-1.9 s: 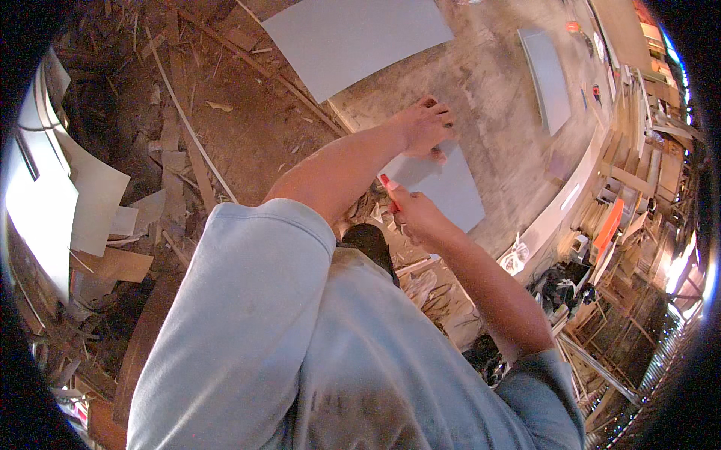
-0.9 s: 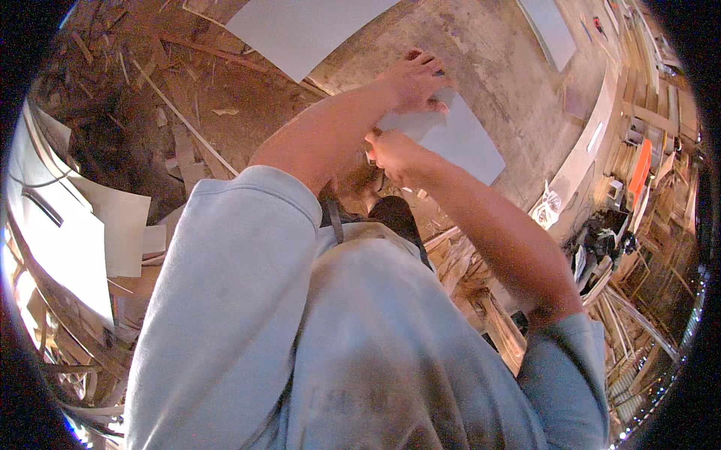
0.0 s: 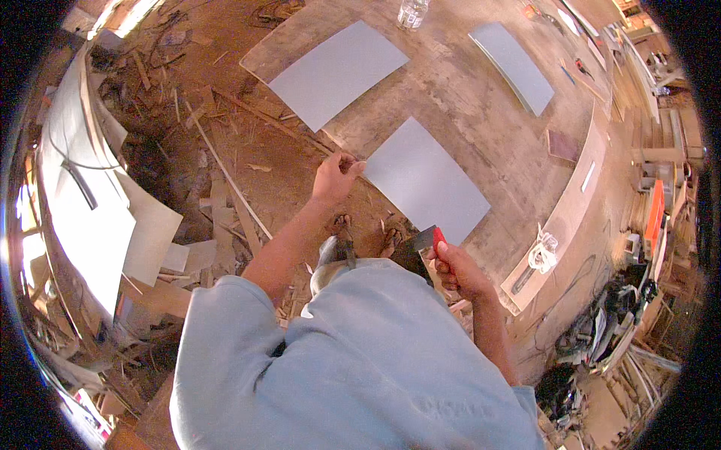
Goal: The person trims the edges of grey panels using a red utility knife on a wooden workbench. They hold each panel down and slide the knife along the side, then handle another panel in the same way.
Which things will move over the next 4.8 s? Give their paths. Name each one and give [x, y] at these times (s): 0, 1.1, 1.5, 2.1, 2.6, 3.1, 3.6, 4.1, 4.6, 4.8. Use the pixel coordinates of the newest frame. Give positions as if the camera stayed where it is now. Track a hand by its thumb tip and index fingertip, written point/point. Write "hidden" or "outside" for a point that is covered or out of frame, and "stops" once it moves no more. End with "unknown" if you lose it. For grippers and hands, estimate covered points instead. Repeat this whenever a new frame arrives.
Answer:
red-handled knife: [436, 238] [423, 255] [431, 223] [418, 227] [424, 232] [443, 244] [447, 250] [442, 252] [451, 259] [451, 255]
left hand: [361, 163]/[352, 159] [384, 242]/[400, 226] [425, 159]/[424, 136] stops
right hand: [440, 242]/[431, 258] [437, 253]/[432, 228] [421, 200]/[420, 207] [409, 211]/[416, 215] [415, 219]/[421, 222] [427, 230]/[430, 230] [441, 235]/[442, 236] [440, 240]/[442, 241] [443, 247]/[445, 247] [439, 243]/[441, 244]

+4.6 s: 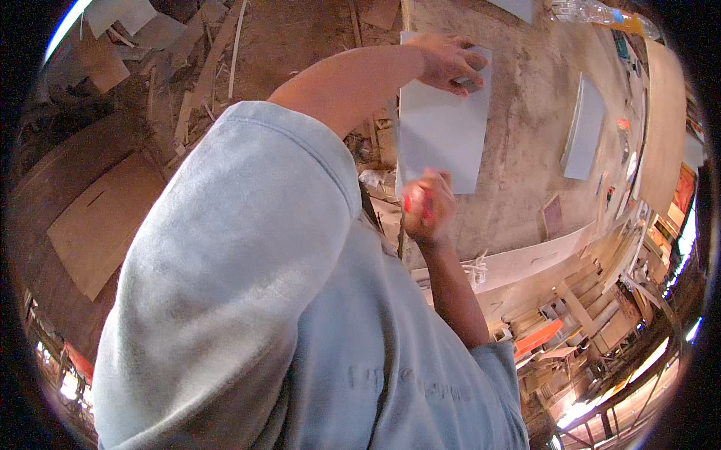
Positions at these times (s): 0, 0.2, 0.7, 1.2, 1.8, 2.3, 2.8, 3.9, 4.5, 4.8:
grey rectangular panel: [444, 117] [444, 117] [444, 117] [444, 117] [444, 117] [444, 117] [444, 117] [432, 107] [445, 114] [469, 117]
red-handled knife: [409, 202] [415, 198] [410, 199] [412, 209] [406, 204] [415, 253] [410, 264] [406, 254] [403, 234] [395, 248]
left hand: [464, 95]/[481, 84] [463, 96]/[481, 88] [466, 95]/[482, 86] [465, 94]/[483, 84] [465, 93]/[484, 83] [433, 115]/[452, 103] [378, 186]/[386, 186] [376, 12]/[379, 20] [414, 108]/[405, 94] [448, 80]/[445, 73]
right hand: [415, 183]/[412, 186] [416, 174]/[414, 178] [415, 183]/[416, 186] [406, 200]/[406, 204] [399, 192]/[401, 192] [410, 244]/[406, 251] [410, 251]/[395, 259] [403, 248]/[393, 253] [418, 218]/[401, 222] [418, 232]/[402, 231]

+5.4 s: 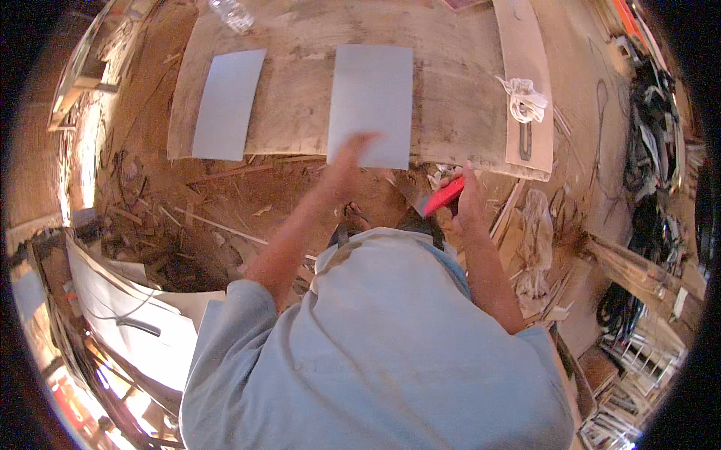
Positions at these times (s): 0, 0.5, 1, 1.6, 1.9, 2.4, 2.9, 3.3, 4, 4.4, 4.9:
red-handled knife: [443, 196] [417, 196] [389, 164] [383, 162] [384, 164] [379, 164] [369, 164] [372, 159] [363, 166] [359, 161] [352, 166]
left hand: [380, 171]/[373, 140] [389, 193]/[392, 184] [369, 103]/[351, 79] [374, 103]/[359, 80] [377, 103]/[363, 79] stops
right hand: [466, 165]/[449, 177] [415, 176]/[407, 194] [376, 153]/[396, 175] [370, 161]/[395, 174] [375, 159]/[402, 174] [371, 158]/[397, 176] [358, 158]/[386, 173] [355, 159]/[385, 170] [350, 158]/[379, 171] [351, 158]/[380, 173] [345, 164]/[374, 177]

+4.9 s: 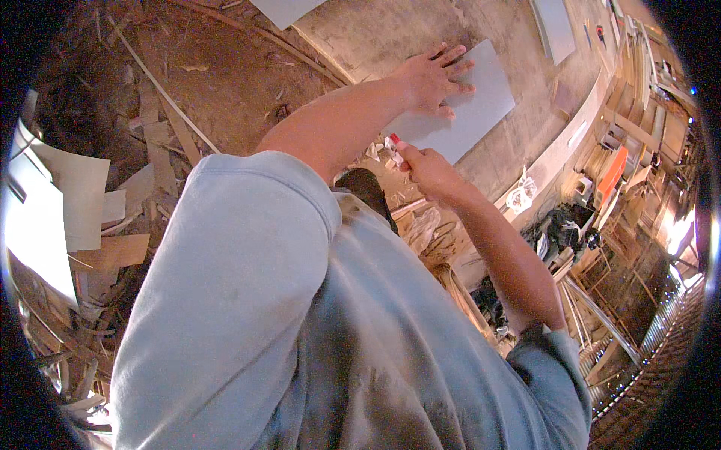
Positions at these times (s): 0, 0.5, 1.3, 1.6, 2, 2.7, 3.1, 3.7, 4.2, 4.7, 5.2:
red-handled knife: [397, 146] [391, 141] [399, 180] [404, 196] [430, 199] [402, 184] [462, 209] [433, 190] [435, 182] [444, 194] [435, 187]
right hand: [396, 141]/[404, 172] [382, 136]/[395, 160] [406, 180]/[407, 201] [408, 207]/[403, 212] [431, 209]/[423, 216] [443, 210]/[449, 184] [464, 194]/[446, 191] [428, 177]/[429, 173] [428, 168]/[429, 166] [437, 183]/[436, 176] [430, 169]/[432, 171]

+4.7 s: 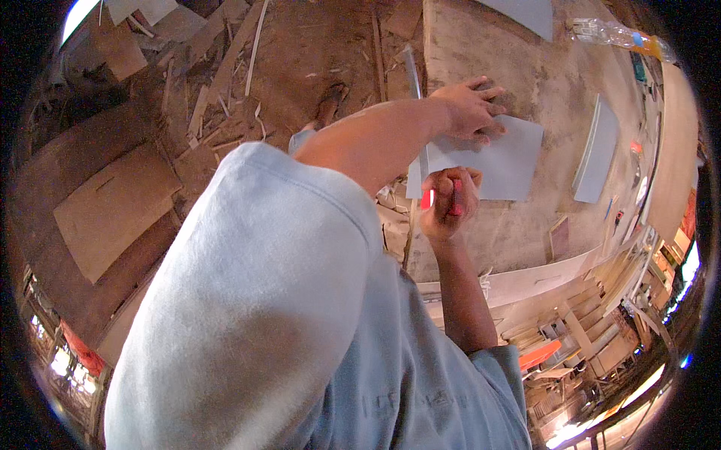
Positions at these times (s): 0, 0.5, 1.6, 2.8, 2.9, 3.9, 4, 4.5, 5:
grey rectangular panel: [480, 157] [480, 157] [480, 157] [485, 121] [480, 122] [454, 155] stops
red-handled knife: [428, 198] [421, 192] [421, 221] [398, 231] [393, 234] [357, 232] [360, 219] [427, 212] [421, 186]
left hand: [486, 141]/[505, 131] [486, 143]/[506, 132] [487, 142]/[503, 130] [431, 72]/[432, 59] [431, 66]/[432, 56] [352, 192]/[380, 204] [349, 182]/[365, 186] [449, 147]/[461, 130] [479, 136]/[505, 114]
right hand: [434, 175]/[431, 180] [431, 168]/[430, 174] [423, 199]/[421, 201] [405, 234]/[392, 227] [404, 235]/[390, 228] [378, 253]/[365, 236] [384, 244]/[367, 227] [438, 224]/[400, 213] [435, 178]/[405, 200]

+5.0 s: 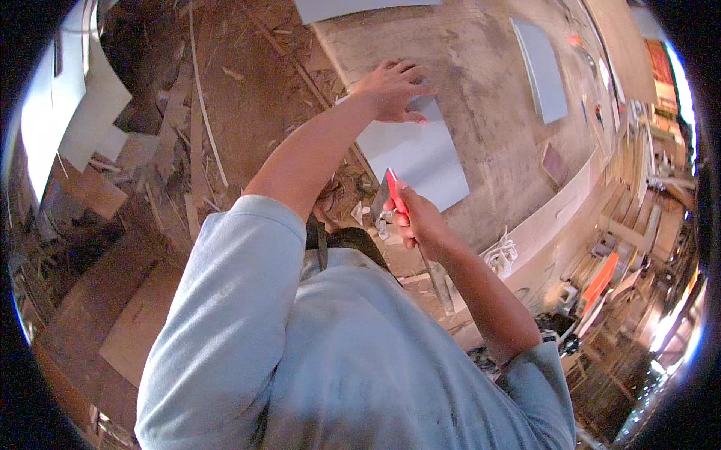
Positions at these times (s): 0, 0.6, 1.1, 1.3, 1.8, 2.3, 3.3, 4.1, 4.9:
red-handled knife: [395, 193] [383, 192] [383, 188] [390, 195] [386, 184] [375, 178] [367, 166] [361, 150] [358, 144]
right hand: [402, 181]/[390, 211] [385, 179]/[385, 210] [388, 182]/[389, 213] [389, 179]/[389, 218] [384, 176]/[387, 212] [377, 166]/[380, 202] [371, 150]/[372, 191] [363, 140]/[368, 173] [359, 130]/[365, 170]

